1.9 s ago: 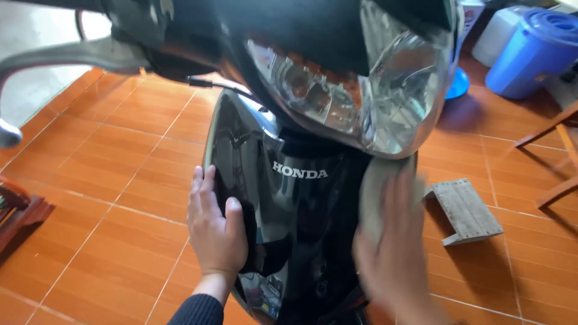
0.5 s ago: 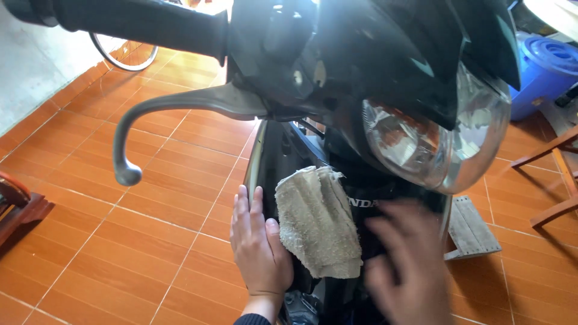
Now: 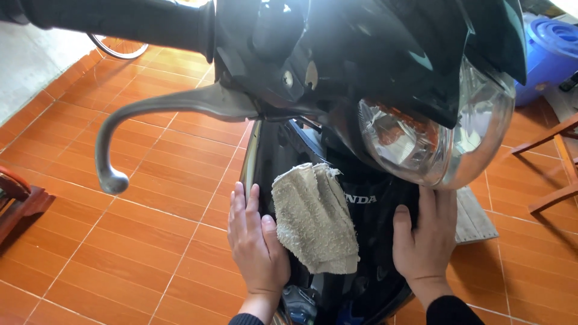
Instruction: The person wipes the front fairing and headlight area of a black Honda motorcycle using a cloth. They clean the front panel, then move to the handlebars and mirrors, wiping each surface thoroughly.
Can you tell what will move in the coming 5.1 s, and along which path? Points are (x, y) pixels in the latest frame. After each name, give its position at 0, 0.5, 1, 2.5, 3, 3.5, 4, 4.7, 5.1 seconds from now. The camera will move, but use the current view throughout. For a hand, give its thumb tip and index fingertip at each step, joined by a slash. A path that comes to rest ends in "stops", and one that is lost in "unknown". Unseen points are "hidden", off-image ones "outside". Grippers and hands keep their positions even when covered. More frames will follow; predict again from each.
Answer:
beige cleaning cloth: (315, 218) (315, 219) (314, 230) (281, 177) (293, 219) (296, 256) (291, 219) (217, 166) (285, 218)
left hand: (265, 218)/(255, 187) (359, 274)/(335, 228) (340, 273)/(339, 259) (294, 185)/(287, 186) (351, 250)/(306, 198) (329, 283)/(313, 244) (313, 264)/(306, 208) (232, 178)/(224, 146) (314, 246)/(303, 191)
right hand: (404, 208)/(417, 169) (404, 210)/(420, 175) (405, 212)/(419, 176) (405, 214)/(419, 181) (406, 214)/(419, 181) stops

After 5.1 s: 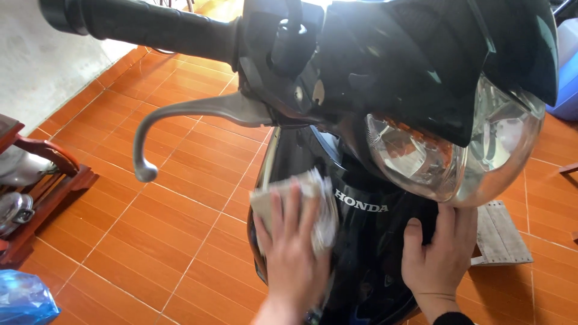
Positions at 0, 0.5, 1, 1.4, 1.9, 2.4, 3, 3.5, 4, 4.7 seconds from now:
beige cleaning cloth: (296, 217) (301, 224) (301, 268) (289, 252) (289, 235) (281, 246) (282, 301) (267, 300) (291, 305) (303, 237)
left hand: (322, 247)/(314, 193) (333, 250)/(324, 205) (336, 285)/(324, 244) (317, 267)/(307, 225) (321, 255)/(307, 214) (308, 256)/(289, 225) (254, 277)/(262, 252) (262, 260)/(249, 228) (305, 300)/(289, 290) (335, 252)/(322, 213)
right hand: (416, 222)/(436, 190) (415, 223)/(435, 191) (415, 222)/(435, 191) (413, 226)/(434, 189) (410, 227)/(424, 185) stops

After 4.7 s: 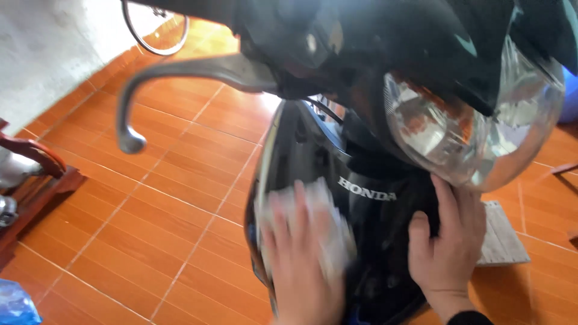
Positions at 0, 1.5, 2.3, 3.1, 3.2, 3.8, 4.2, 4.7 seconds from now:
beige cleaning cloth: (305, 229) (298, 207) (296, 134) (309, 246) (303, 207) (298, 164) (302, 248) (302, 260)
left hand: (340, 246)/(326, 204) (336, 230)/(301, 187) (321, 145)/(305, 109) (331, 260)/(312, 218) (326, 225)/(304, 183) (310, 185)/(291, 151) (321, 273)/(300, 232) (298, 254)/(293, 242)

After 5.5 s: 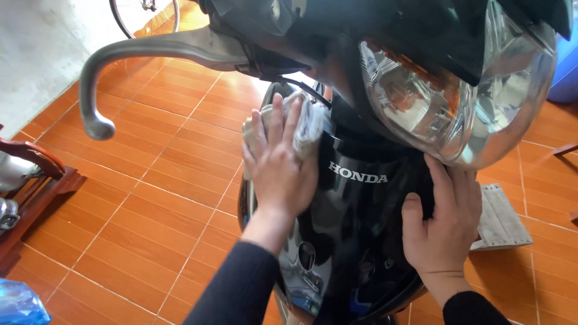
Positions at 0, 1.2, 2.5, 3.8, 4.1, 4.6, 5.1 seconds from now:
beige cleaning cloth: (287, 128) (284, 133) (340, 288) (366, 187) (338, 262) (324, 313) (339, 304)
left hand: (314, 148)/(298, 104) (313, 149)/(298, 109) (378, 303)/(387, 278) (406, 214)/(416, 166) (376, 271)/(381, 230) (363, 320)/(363, 296) (379, 317)/(395, 296)
right hand: (415, 197)/(425, 155) (407, 197)/(420, 152) (414, 208)/(410, 160) (425, 205)/(422, 162) stops

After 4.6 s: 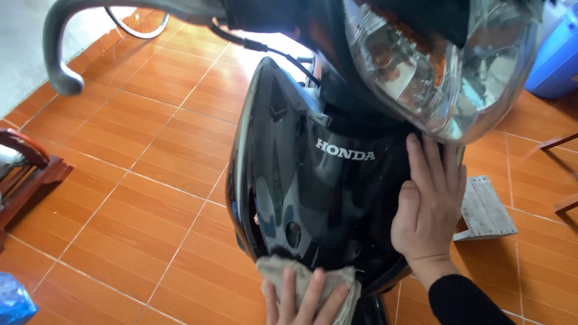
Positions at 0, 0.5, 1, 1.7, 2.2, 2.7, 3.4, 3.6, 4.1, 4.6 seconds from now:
beige cleaning cloth: (309, 293) (324, 285) (287, 232) (254, 175) (266, 106) (264, 99) (285, 199) (285, 174) (292, 214) (287, 214)
left hand: (348, 301)/(347, 276) (364, 298)/(379, 275) (300, 232)/(294, 198) (276, 193)/(261, 152) (292, 126)/(275, 84) (291, 118)/(277, 77) (310, 214)/(306, 161) (310, 197)/(310, 147) (323, 232)/(320, 181) (310, 246)/(318, 186)

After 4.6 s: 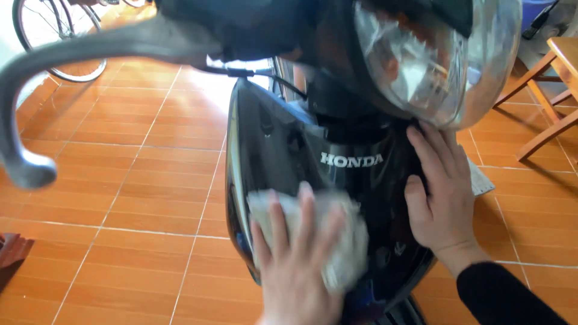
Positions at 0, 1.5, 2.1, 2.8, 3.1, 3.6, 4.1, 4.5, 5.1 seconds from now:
beige cleaning cloth: (309, 237) (431, 196) (437, 183) (436, 259) (450, 210) (454, 175) (420, 168) (436, 158) (444, 156)
left hand: (340, 263)/(335, 201) (290, 189)/(260, 154) (288, 191)/(260, 155) (289, 192)/(263, 154) (291, 192)/(263, 154) (292, 192)/(265, 154) (290, 192)/(263, 155) (290, 192)/(265, 154) (295, 193)/(269, 151)
right hand: (415, 179)/(409, 132) (382, 210)/(429, 162) (399, 206)/(427, 163) (413, 262)/(446, 219) (444, 218)/(471, 183) (432, 192)/(456, 153) (384, 188)/(407, 139) (406, 150)/(420, 123) (422, 159)/(430, 120)

